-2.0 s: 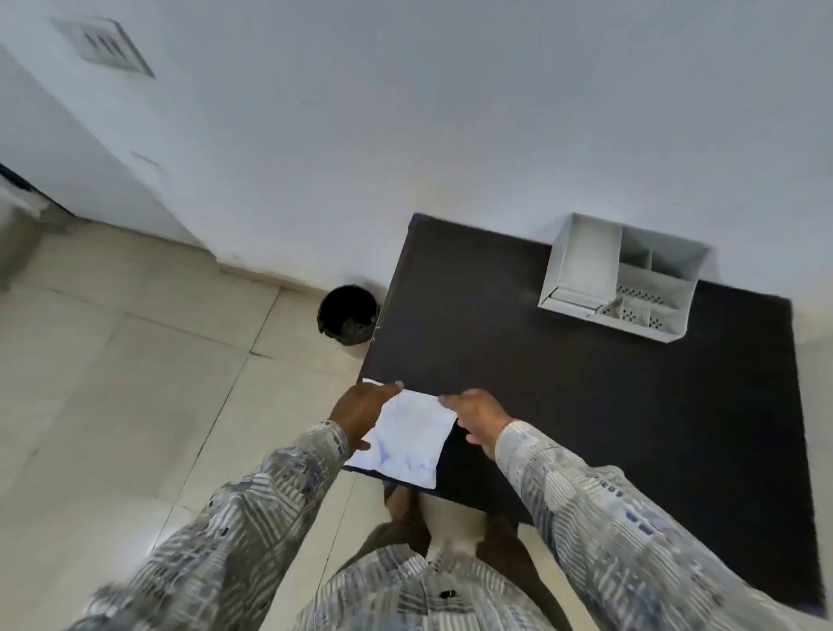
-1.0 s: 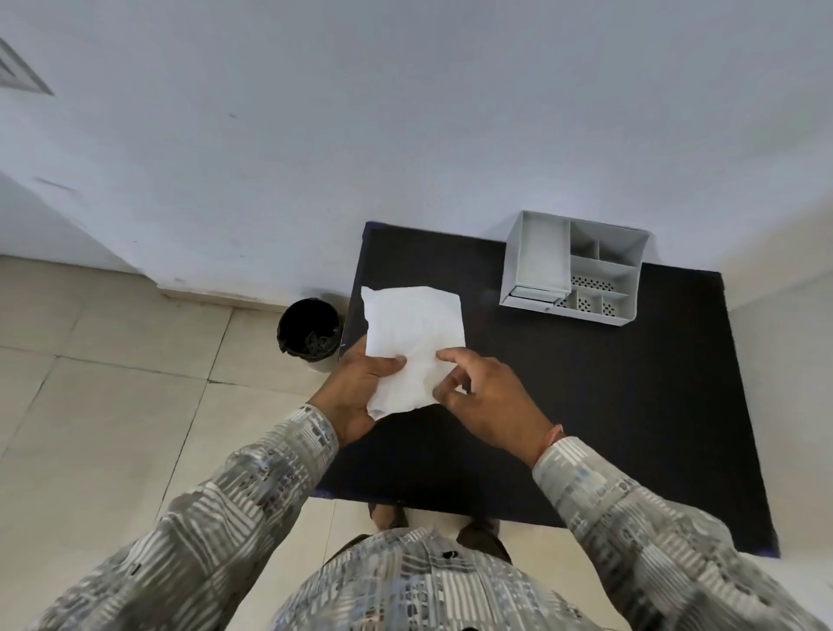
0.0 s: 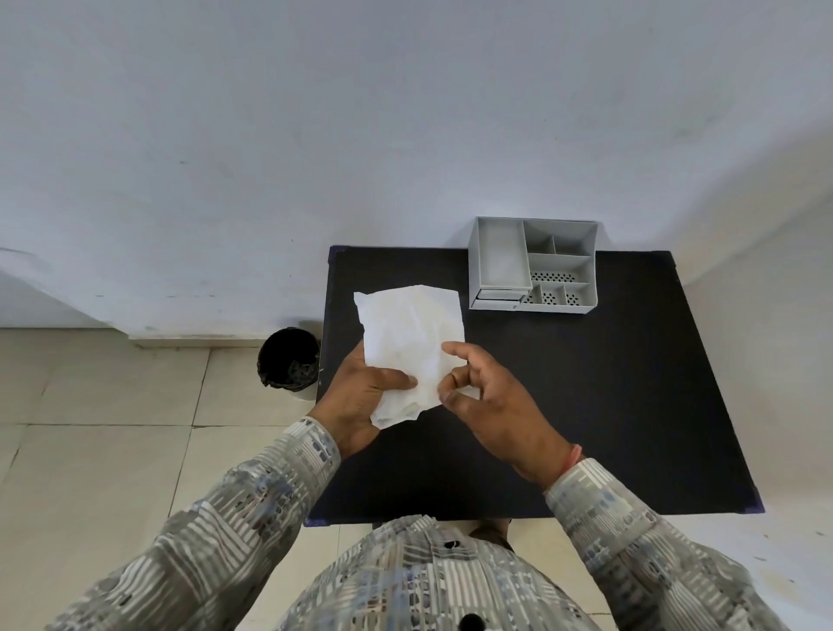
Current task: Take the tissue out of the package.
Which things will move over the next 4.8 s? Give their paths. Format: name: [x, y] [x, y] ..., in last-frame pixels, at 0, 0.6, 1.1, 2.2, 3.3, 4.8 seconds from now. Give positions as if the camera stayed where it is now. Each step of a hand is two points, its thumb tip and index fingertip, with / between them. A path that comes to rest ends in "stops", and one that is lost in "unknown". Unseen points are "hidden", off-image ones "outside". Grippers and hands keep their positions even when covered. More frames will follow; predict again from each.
white paper wrapper with blue marks: [411, 351] [416, 367] [434, 381] [422, 407] [420, 397] [387, 419]
white tissue: hidden hidden hidden [443, 389] hidden [522, 370]
left hand: [415, 386]/[411, 340] [417, 371]/[417, 344] [454, 380]/[439, 354] [431, 373]/[435, 371] [396, 369]/[407, 360] [400, 379]/[404, 362]
right hand: [440, 391]/[445, 344] [444, 385]/[443, 350] [444, 385]/[438, 380] [422, 405]/[438, 369] [471, 392]/[457, 391] [556, 358]/[540, 343]

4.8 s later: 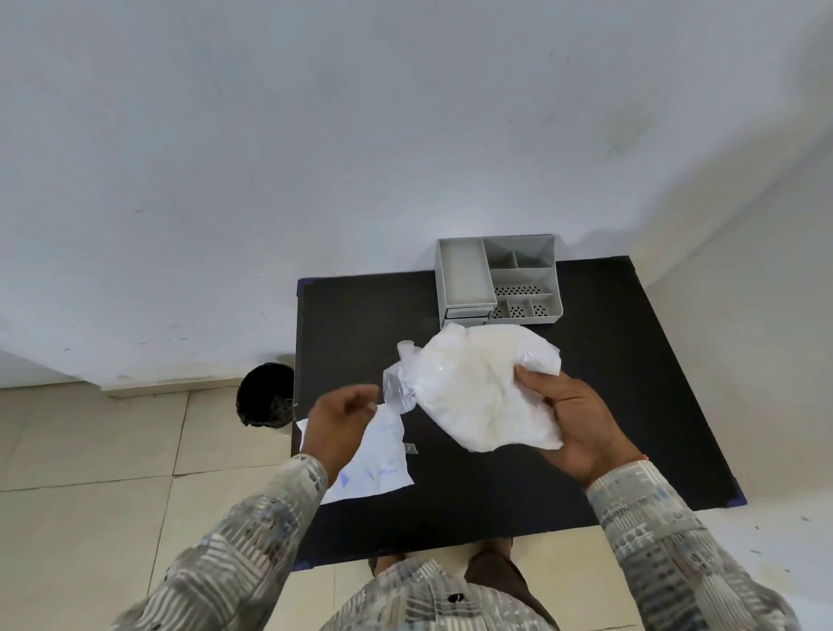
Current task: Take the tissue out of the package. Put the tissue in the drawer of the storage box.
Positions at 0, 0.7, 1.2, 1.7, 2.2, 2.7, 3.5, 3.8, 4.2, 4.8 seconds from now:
white tissue: [482, 388] [507, 331] [526, 372] [536, 381] [564, 359] [575, 355] [555, 378] [578, 345] [572, 336] [524, 336]
left hand: [369, 408]/[372, 390] [482, 372]/[474, 350] [514, 362]/[510, 348] [507, 346]/[514, 340] [566, 377]/[547, 340] [564, 343]/[555, 334] [529, 335]/[516, 318] [528, 326]/[524, 335] [573, 364]/[556, 337] [505, 336]/[498, 328]
right hand: [513, 373]/[497, 359] [583, 319]/[541, 325] [545, 369]/[527, 349] [564, 393]/[546, 365] [586, 357]/[592, 304] [588, 364]/[578, 329] [596, 390]/[577, 370] [606, 369]/[595, 352] [589, 362]/[575, 348] [541, 361]/[532, 334]

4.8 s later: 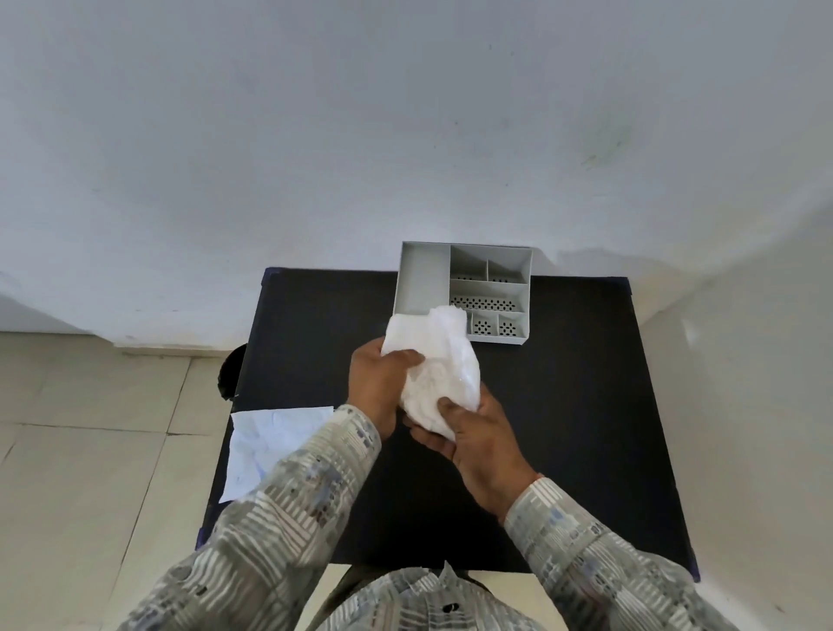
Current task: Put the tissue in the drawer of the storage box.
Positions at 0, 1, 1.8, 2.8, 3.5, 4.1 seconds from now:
white tissue: [435, 368] [451, 356] [461, 372] [413, 365] [416, 355] [420, 354]
grey storage box drawer: hidden [417, 325] [415, 357] stops
left hand: [416, 364]/[414, 353] [411, 334]/[417, 330] [399, 387]/[397, 381] [397, 373]/[395, 367] [395, 363]/[399, 356] [415, 366]/[399, 337]
right hand: [440, 401]/[441, 367] [450, 386]/[453, 370] [463, 399]/[464, 385] [429, 375]/[433, 358] [431, 369]/[437, 348] [431, 377]/[437, 345]

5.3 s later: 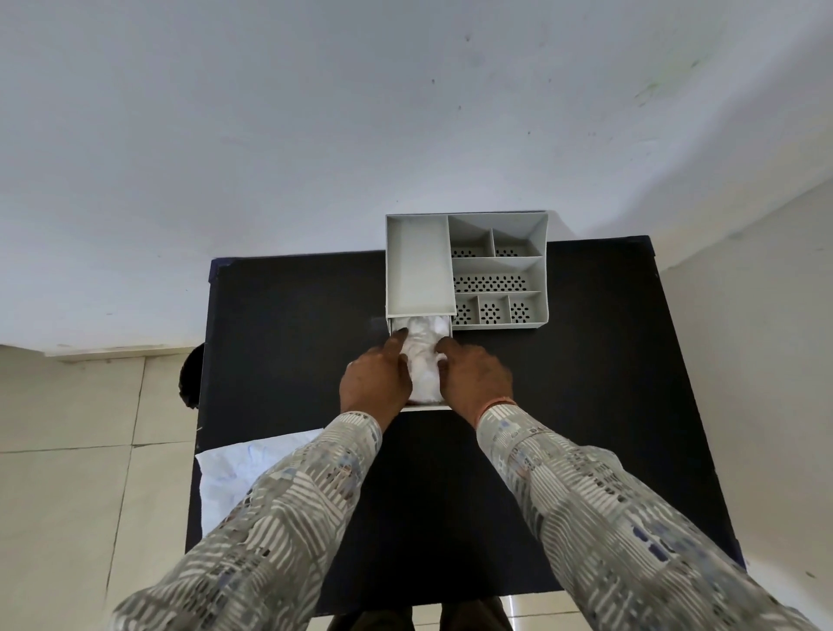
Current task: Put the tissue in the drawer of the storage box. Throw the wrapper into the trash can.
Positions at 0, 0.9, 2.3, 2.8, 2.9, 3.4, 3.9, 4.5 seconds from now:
white paper wrapper with blue marks: [247, 476] [247, 476] [247, 476] [247, 476] [247, 476] [247, 476] [247, 476] [248, 505]
white tissue: [424, 359] [423, 354] [421, 356] [426, 326] [425, 326] hidden hidden hidden
grey storage box drawer: [423, 363] [423, 363] [421, 361] [424, 333] [423, 332] [423, 325] stops
left hand: [400, 357]/[401, 326] [417, 390]/[416, 378] [411, 407]/[408, 383] [403, 346]/[408, 328] [403, 344]/[409, 325] [396, 338]/[390, 327] [321, 404]/[316, 395] [268, 513]/[223, 497]
right hand: [443, 362]/[437, 349] [444, 394]/[430, 378] [461, 411]/[450, 366] [463, 347]/[449, 322] [460, 346]/[445, 318] [448, 343]/[456, 322] [403, 378]/[393, 365] [287, 472]/[292, 429]

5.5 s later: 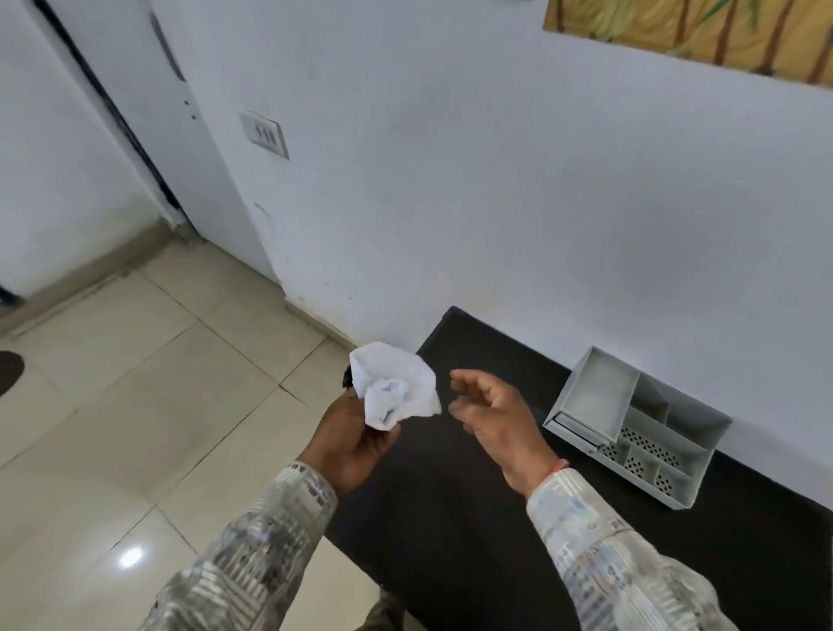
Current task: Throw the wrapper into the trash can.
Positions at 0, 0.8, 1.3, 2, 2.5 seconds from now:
white paper wrapper with blue marks: [392, 385] [213, 333] [86, 270] [284, 249] [349, 331]
left hand: [390, 397]/[397, 389] [244, 348]/[260, 327] [163, 299]/[172, 294] [285, 263]/[284, 270] [342, 328]/[337, 332]
right hand: [449, 404]/[448, 375] [270, 350]/[260, 351] [136, 311]/[145, 289] [316, 291]/[309, 284] [358, 352]/[361, 355]

